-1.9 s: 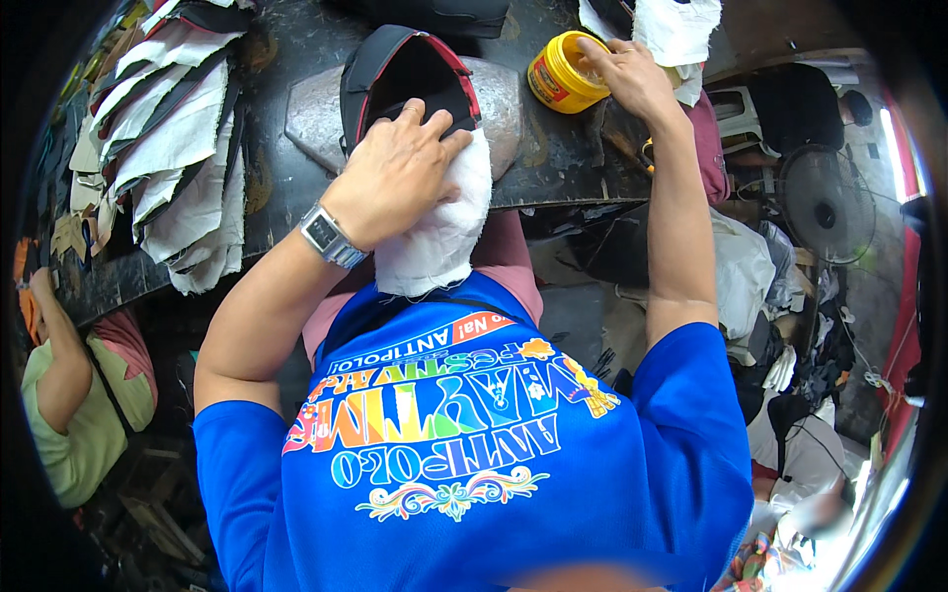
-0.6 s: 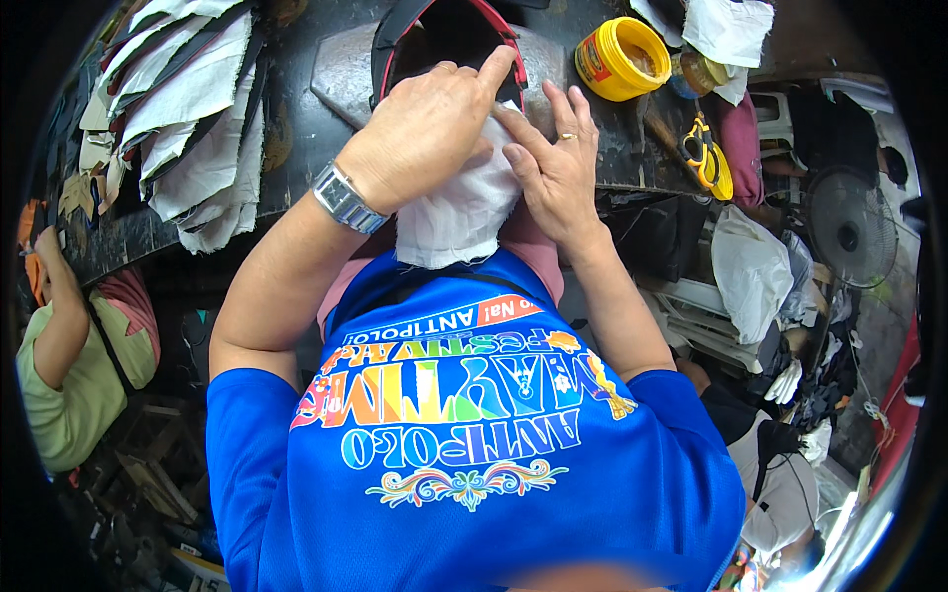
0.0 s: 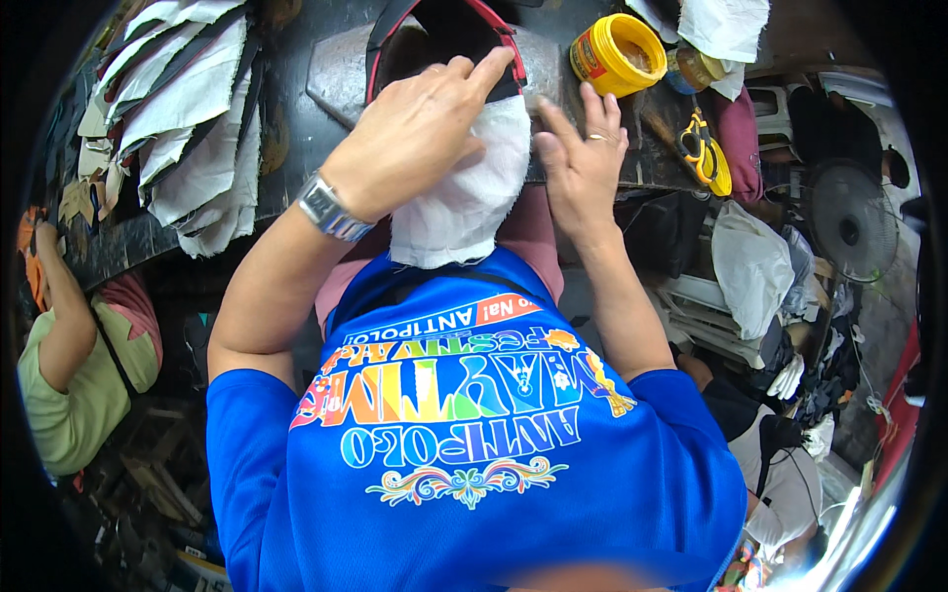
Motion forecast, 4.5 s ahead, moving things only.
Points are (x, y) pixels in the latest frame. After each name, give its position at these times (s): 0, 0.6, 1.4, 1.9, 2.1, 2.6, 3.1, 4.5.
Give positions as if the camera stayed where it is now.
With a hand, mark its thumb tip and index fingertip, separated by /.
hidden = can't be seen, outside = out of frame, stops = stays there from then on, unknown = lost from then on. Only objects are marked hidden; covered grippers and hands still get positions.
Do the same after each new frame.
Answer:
black and red shoe upper with white lining: (452, 118) (447, 106) (460, 66) (455, 68) (455, 69) (461, 91) (452, 116) (445, 125)
left hand: (471, 133)/(509, 48) (380, 162)/(410, 147) (444, 158)/(452, 121) (398, 107)/(414, 70) (403, 92)/(412, 72) (412, 124)/(419, 115) (403, 170)/(417, 155) (414, 166)/(415, 103)
right hand: (535, 136)/(541, 99) (626, 34)/(640, 50) (459, 161)/(448, 67) (473, 166)/(470, 71) (474, 161)/(462, 75) (472, 116)/(450, 41) (480, 161)/(465, 57) (706, 148)/(729, 129)

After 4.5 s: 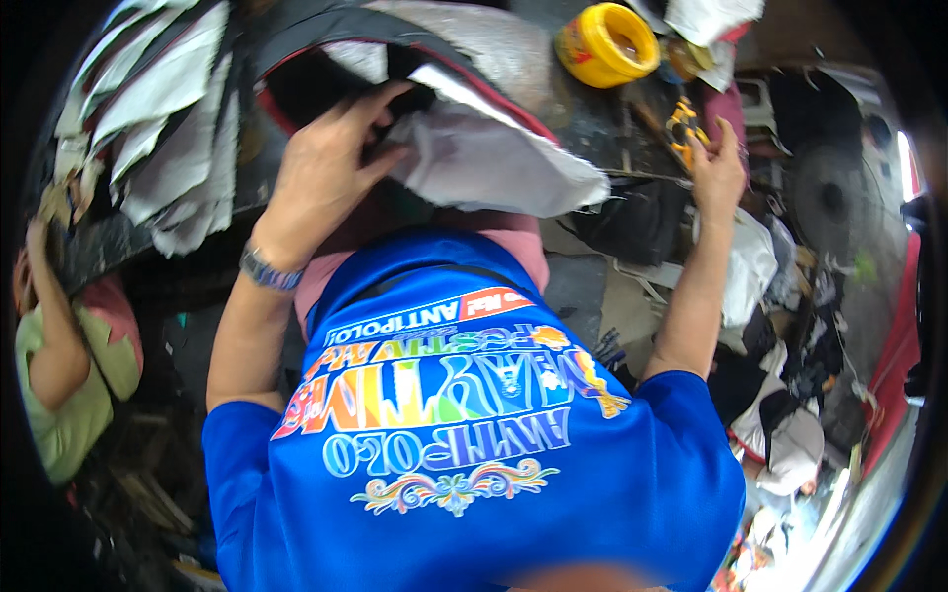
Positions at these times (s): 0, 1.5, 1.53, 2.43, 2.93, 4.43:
black and red shoe upper with white lining: (430, 111) (384, 121) (385, 121) (409, 103) (428, 94) (414, 65)
yellow and black scissors: (686, 133) (549, 184) (549, 184) (622, 197) (697, 162) (690, 136)
left hand: (397, 153)/(399, 88) (393, 109)/(391, 101) (392, 110)/(391, 100) (388, 183)/(380, 149) (385, 154)/(397, 139) (411, 124)/(415, 112)
right hand: (693, 137)/(716, 119) (560, 215)/(559, 160) (560, 214)/(558, 159) (631, 229)/(663, 161) (699, 168)/(725, 150) (468, 81)/(443, 59)

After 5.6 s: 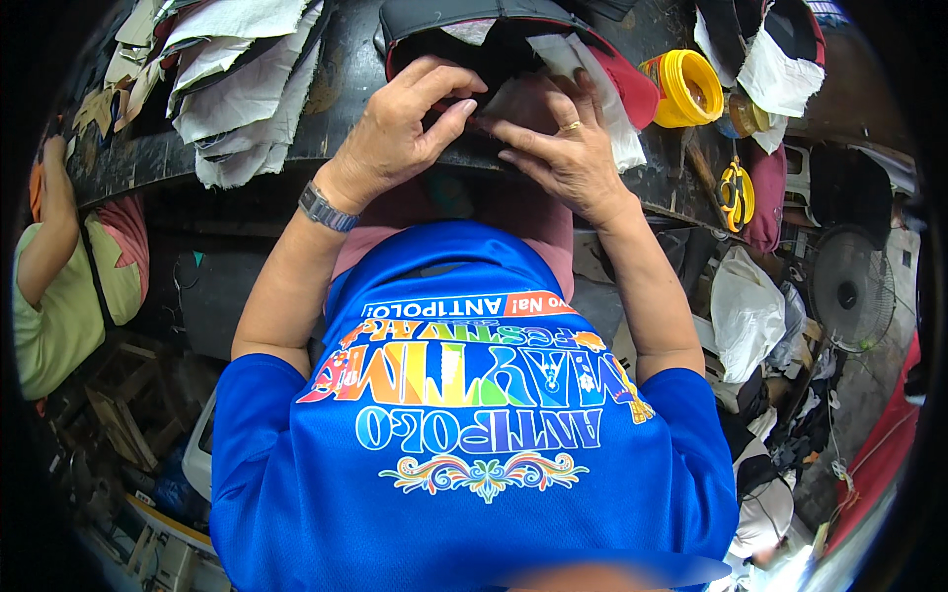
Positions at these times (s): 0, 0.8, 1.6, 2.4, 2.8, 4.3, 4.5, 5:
black and red shoe upper with white lining: (521, 71) (562, 46) outside stops
black and red shoe upper with white lining: hidden hidden hidden hidden (494, 75) (507, 99) (500, 102) (495, 107)
left hand: (465, 103)/(479, 85) (411, 110)/(420, 92) (440, 120)/(434, 108) (410, 99)/(403, 63) (364, 65)/(386, 44) (441, 81)/(488, 35) (445, 79)/(453, 16) (475, 52)/(511, 24)
right hand: (504, 154)/(488, 129) (661, 98)/(713, 31) unknown

